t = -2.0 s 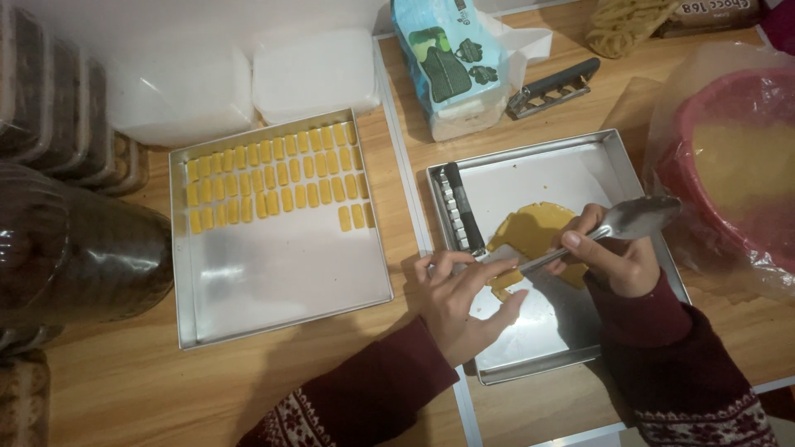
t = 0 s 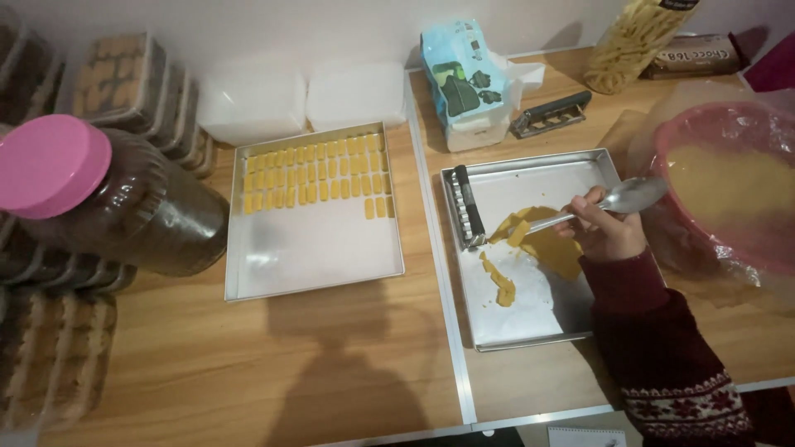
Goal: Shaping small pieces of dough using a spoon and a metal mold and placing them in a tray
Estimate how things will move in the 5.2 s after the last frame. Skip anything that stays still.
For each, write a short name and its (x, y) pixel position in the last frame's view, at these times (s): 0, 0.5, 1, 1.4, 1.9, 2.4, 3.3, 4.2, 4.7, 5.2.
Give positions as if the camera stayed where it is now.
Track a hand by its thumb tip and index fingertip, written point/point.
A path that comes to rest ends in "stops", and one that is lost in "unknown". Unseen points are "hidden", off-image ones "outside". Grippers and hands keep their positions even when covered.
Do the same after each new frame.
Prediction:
metal spoon: (594, 209) (593, 209) (590, 210) (589, 210) (586, 209) (586, 209) (603, 208) (577, 221) (573, 222) (561, 231)
small rectangular yellow dough piece: (518, 233) (518, 232) (516, 234) (515, 234) (513, 234) (513, 233) hidden (498, 253) (497, 254) (524, 283)
right hand: (579, 200)/(585, 208) (578, 199)/(584, 212) (569, 205)/(585, 218) (572, 204)/(584, 209) (571, 202)/(580, 212) (566, 204)/(574, 213) (581, 202)/(587, 220) (555, 216)/(556, 227) (548, 223)/(548, 231) (548, 220)/(551, 240)

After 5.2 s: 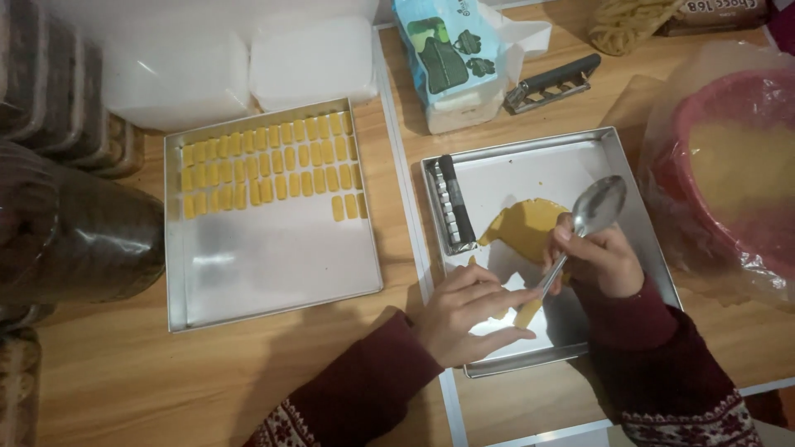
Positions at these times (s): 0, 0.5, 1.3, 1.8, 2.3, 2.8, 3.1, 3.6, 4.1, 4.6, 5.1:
metal spoon: (571, 246) (570, 246) (555, 261) (586, 234) (573, 243) (567, 251) (559, 254) (569, 243) (579, 249) (576, 243) (570, 244)
small rectangular yellow dough piece: (528, 312) (526, 320) (523, 337) (500, 281) (482, 280) (475, 284) (469, 289) (480, 279) stops
left hand: (535, 334)/(533, 293) (536, 349)/(534, 305) (536, 369)/(538, 326) (508, 297)/(501, 264) (499, 285)/(492, 261) (496, 286)/(493, 259) (491, 289)/(493, 260) (492, 281)/(495, 260) (498, 289)/(497, 266) stops
right hand: (556, 233)/(558, 255) (551, 240)/(553, 261) (537, 254)/(544, 275) (572, 231)/(558, 242) (552, 248)/(538, 249) (537, 256)/(527, 259) (529, 259)/(518, 264) (535, 253)/(528, 249) (516, 277)/(516, 253) (512, 279)/(538, 239) (541, 259)/(523, 252)

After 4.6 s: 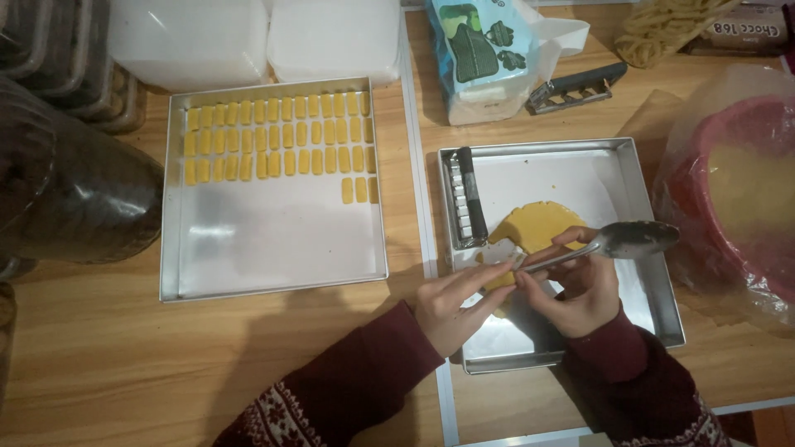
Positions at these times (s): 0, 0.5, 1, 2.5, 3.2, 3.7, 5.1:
metal spoon: (593, 248) (587, 249) (594, 231) (594, 236) (633, 217) (619, 218) (620, 218)
small rectangular yellow dough piece: (499, 281) (494, 281) (513, 268) (494, 274) (490, 246) (446, 192) (323, 193)
left hand: (510, 286)/(514, 263) (513, 286)/(512, 265) (507, 281)/(508, 256) (511, 279)/(513, 259) (501, 261)/(502, 229) (439, 194)/(446, 173) (321, 183)/(317, 180)
right hand: (522, 279)/(555, 240) (556, 261)/(538, 252) (570, 241)/(546, 243) (569, 248)/(549, 248) (644, 211)/(630, 214) (631, 209)/(613, 217) (615, 213)/(601, 220)

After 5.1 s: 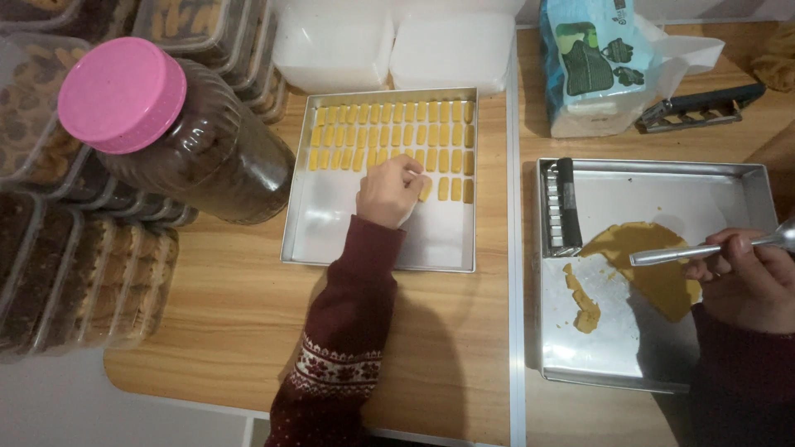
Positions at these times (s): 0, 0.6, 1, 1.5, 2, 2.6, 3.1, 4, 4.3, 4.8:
metal spoon: (740, 245) (741, 244) (741, 244) (742, 244) (743, 244) (775, 238) outside (733, 266) (690, 283) (607, 244)
left hand: (424, 178)/(419, 175) (416, 178)/(414, 197) (418, 183)/(418, 199) (422, 182)/(427, 177) (429, 187)/(426, 178) (434, 195)/(422, 188) (570, 229)/(567, 205) (634, 329)/(594, 313) (614, 310)/(601, 308) (572, 278)/(580, 291)
right hand: (734, 239)/(715, 244) (731, 240)/(709, 244) (730, 240)/(713, 245) (734, 239)/(715, 243) (732, 240)/(714, 243) (753, 234)/(740, 253) (789, 231)/(761, 250) (697, 280)/(674, 292) (650, 307)/(640, 297) (606, 249)/(604, 220)

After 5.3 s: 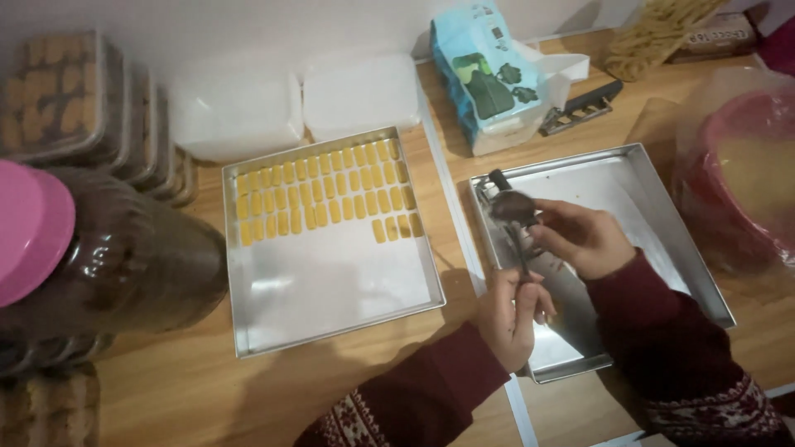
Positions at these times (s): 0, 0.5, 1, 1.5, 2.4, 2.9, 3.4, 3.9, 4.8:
metal spoon: (518, 241) (502, 243) (504, 252) (536, 211) (547, 224) (557, 225) (556, 225) (557, 222) (561, 220)
metal dough mold with black handle: (512, 214) (627, 237) (608, 246) (604, 245) (610, 245) (615, 244) (614, 245) (616, 243) (607, 248)
left hand: (529, 287)/(537, 285) (527, 279)/(535, 275) (540, 264)/(557, 267) (537, 245)/(543, 219) (537, 252)/(540, 254) (537, 258)/(550, 256) (538, 258)/(545, 262) (537, 256)/(544, 261) (537, 251)/(555, 225)
right hand: (535, 234)/(525, 209) (685, 244)/(659, 223) (653, 260)/(639, 239) (645, 258)/(634, 239) (647, 257)/(634, 239) (649, 258)/(641, 237) (653, 258)/(645, 236) (651, 255)/(646, 232) (641, 258)/(631, 240)

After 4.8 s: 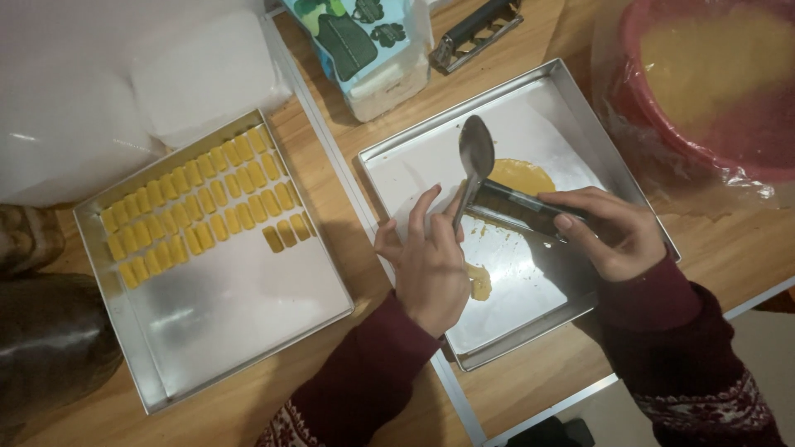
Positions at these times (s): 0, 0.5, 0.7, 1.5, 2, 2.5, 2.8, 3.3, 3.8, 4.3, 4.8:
metal spoon: (468, 186) (470, 190) (470, 189) (467, 189) (469, 189) (469, 189) (469, 189) (474, 213) (501, 219) (514, 212) (533, 211)
left hand: (449, 228)/(461, 194) (446, 228)/(464, 196) (449, 228)/(464, 194) (445, 225)/(460, 194) (435, 237)/(453, 240) (427, 246)/(452, 243) (427, 247)/(453, 239) (430, 258)/(459, 218) (443, 261)/(485, 222) (456, 248)/(491, 232) (460, 240)/(495, 210)
right hand: (557, 220)/(545, 198) (556, 223)/(545, 200) (555, 224)/(545, 201) (555, 224)/(542, 202) (555, 223)/(543, 201) (555, 223)/(543, 203) (554, 224)/(541, 203) (553, 223)/(540, 203) (554, 223)/(541, 203) (555, 222)/(545, 214) (556, 220)/(546, 215)

